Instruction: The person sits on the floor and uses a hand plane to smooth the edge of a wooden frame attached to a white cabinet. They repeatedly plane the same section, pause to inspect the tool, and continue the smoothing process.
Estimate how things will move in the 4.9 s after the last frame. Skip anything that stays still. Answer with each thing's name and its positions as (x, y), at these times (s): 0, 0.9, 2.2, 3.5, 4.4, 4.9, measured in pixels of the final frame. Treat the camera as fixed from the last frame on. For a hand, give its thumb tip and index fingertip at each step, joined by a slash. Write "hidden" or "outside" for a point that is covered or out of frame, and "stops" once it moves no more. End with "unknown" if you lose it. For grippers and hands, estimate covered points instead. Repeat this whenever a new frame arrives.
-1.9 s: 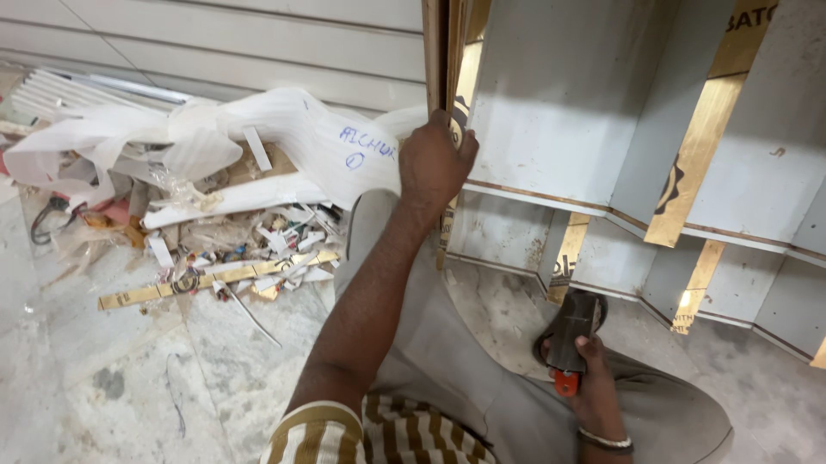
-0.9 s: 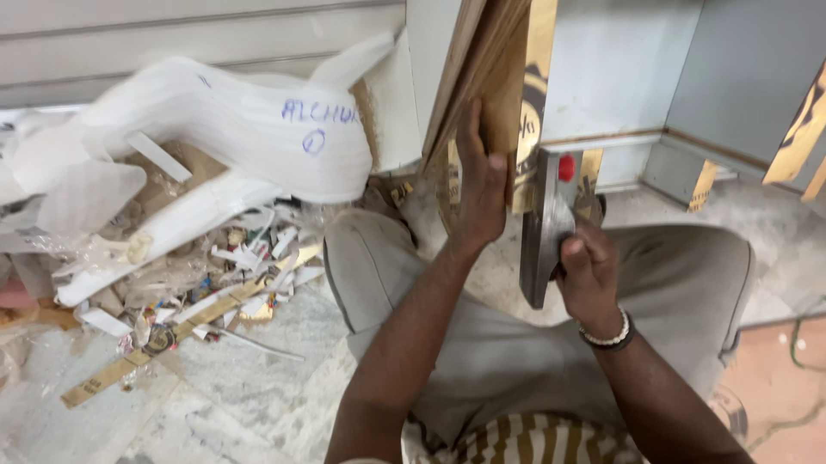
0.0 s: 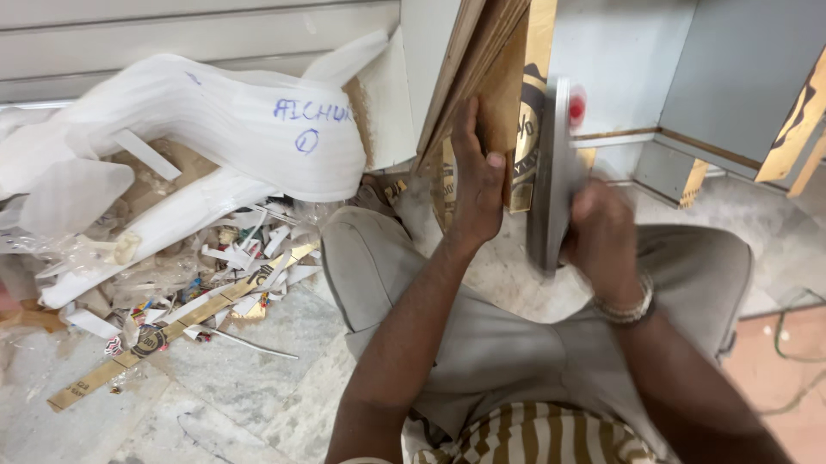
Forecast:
metal hand plane with red knob: (552, 175) (596, 161) hidden (557, 33) (557, 166) (582, 171)
left hand: (493, 158)/(468, 102) (583, 109)/(567, 75) (450, 114)/(447, 101) (452, 99)/(391, 37) (495, 208)/(439, 162) (482, 221)/(454, 172)
right hand: (583, 194)/(566, 209) (627, 155)/(592, 168) outside outside (596, 161)/(551, 147) (622, 170)/(574, 162)

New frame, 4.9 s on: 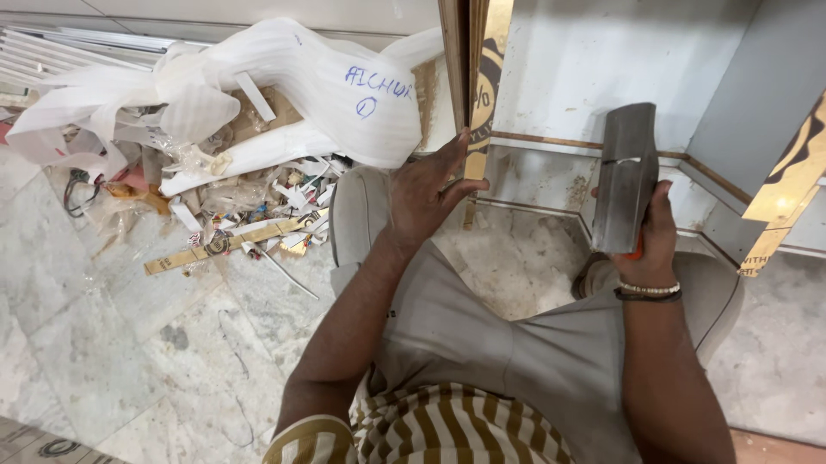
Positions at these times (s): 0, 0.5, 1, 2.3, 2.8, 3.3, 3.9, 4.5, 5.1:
metal hand plane with red knob: (626, 179) (609, 186) (650, 279) (650, 243) (670, 239) (677, 244) (651, 257) (679, 278) (686, 283)
left hand: (486, 187)/(465, 129) (484, 215)/(440, 171) (722, 197)/(760, 188) unknown
right hand: (670, 185)/(622, 169) (654, 193)/(606, 172) (684, 292)/(662, 260) (698, 266)/(658, 232) (713, 264)/(664, 227) (708, 271)/(667, 239) (686, 271)/(654, 246) (714, 297)/(682, 268) (720, 304)/(687, 276)

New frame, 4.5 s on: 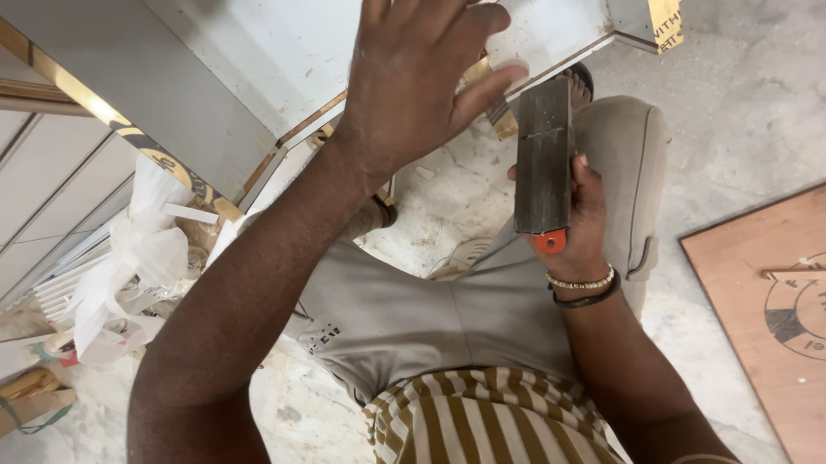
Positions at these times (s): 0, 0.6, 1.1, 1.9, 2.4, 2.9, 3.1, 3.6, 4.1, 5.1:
metal hand plane with red knob: (543, 160) (551, 162) (526, 163) (441, 195) (443, 191) (444, 184) (448, 182) (448, 180) (443, 174) (439, 174)
left hand: (497, 65)/(481, 38) (486, 77)/(463, 35) (447, 124)/(411, 90) (444, 204)/(440, 182) (436, 195)/(434, 172) (443, 188)/(434, 167) (444, 183)/(437, 166) (445, 184)/(440, 165) (433, 181)/(428, 160) (434, 181)/(424, 157)
right hand: (587, 157)/(540, 149) (596, 162)/(547, 155) (571, 166)/(512, 162) (466, 220)/(458, 200) (469, 224)/(455, 201) (470, 213)/(456, 198) (485, 215)/(472, 205) (478, 208)/(466, 197) (483, 210)/(469, 198) (467, 209)/(456, 189)

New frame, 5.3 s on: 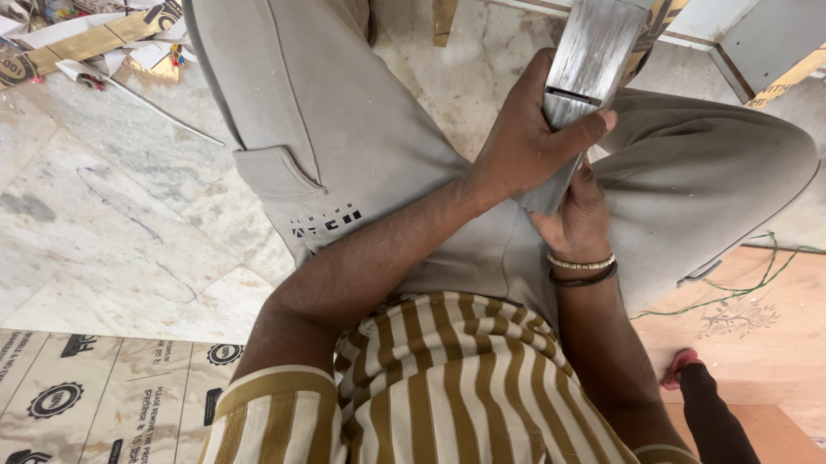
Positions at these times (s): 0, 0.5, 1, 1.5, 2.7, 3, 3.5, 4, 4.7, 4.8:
metal hand plane with red knob: (581, 101) (587, 99) (580, 95) (571, 92) (566, 96) (572, 95) (590, 104) (589, 107) (594, 114) (596, 113)
left hand: (607, 119)/(586, 71) (611, 119)/(589, 64) (608, 115)/(587, 67) (599, 107)/(583, 76) (597, 110)/(572, 74) (603, 112)/(580, 72) (616, 125)/(593, 66) (616, 128)/(594, 73) (621, 137)/(597, 77) (620, 139)/(597, 78)
right hand: (583, 167)/(557, 126) (586, 168)/(557, 117) (583, 169)/(558, 121) (577, 163)/(556, 118) (571, 158)/(558, 119) (573, 162)/(563, 124) (586, 179)/(568, 122) (583, 185)/(566, 124) (586, 175)/(573, 139) (586, 174)/(573, 144)

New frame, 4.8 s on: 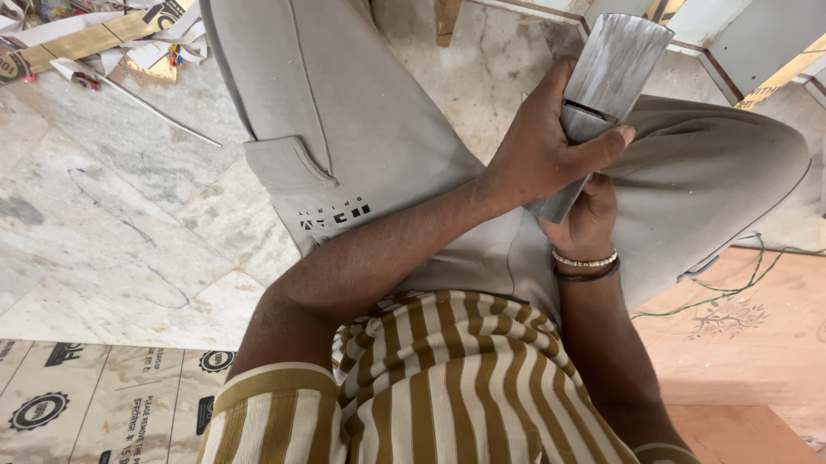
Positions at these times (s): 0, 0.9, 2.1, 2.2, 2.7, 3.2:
metal hand plane with red knob: (598, 113) (593, 117) (550, 151) (550, 150) (530, 138) (570, 184)
left hand: (623, 136)/(599, 79) (621, 134)/(591, 80) (606, 183)/(578, 128) (603, 182)/(576, 127) (573, 141)/(573, 104) (626, 198)/(610, 149)
right hand: (588, 173)/(574, 144) (589, 167)/(564, 131) (551, 180)/(523, 154) (548, 178)/(519, 155) (537, 184)/(512, 172) (587, 234)/(556, 180)

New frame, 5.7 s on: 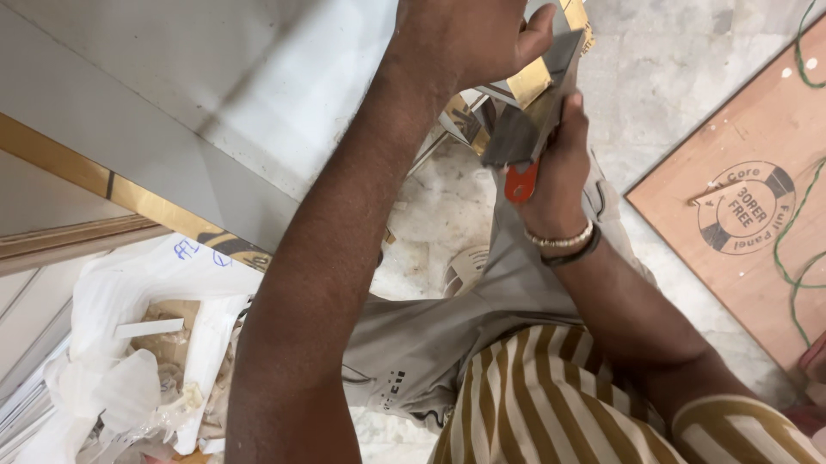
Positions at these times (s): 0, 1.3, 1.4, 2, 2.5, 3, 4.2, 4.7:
metal hand plane with red knob: (534, 113) (584, 89) (595, 85) (605, 91) (541, 147) (465, 179) (473, 145) (472, 141)
left hand: (552, 7)/(512, 5) (512, 80)/(529, 26) (511, 77)/(523, 29) (517, 101)/(522, 18) (562, 207)/(518, 154) (468, 181)/(466, 159) (477, 170)/(462, 149) (481, 169)/(458, 143)
right hand: (580, 107)/(526, 98) (628, 75)/(575, 70) (642, 71)/(582, 71) (656, 70)/(576, 83) (556, 173)/(536, 143) (500, 197)/(498, 186) (525, 168)/(507, 158) (524, 172)/(504, 160)

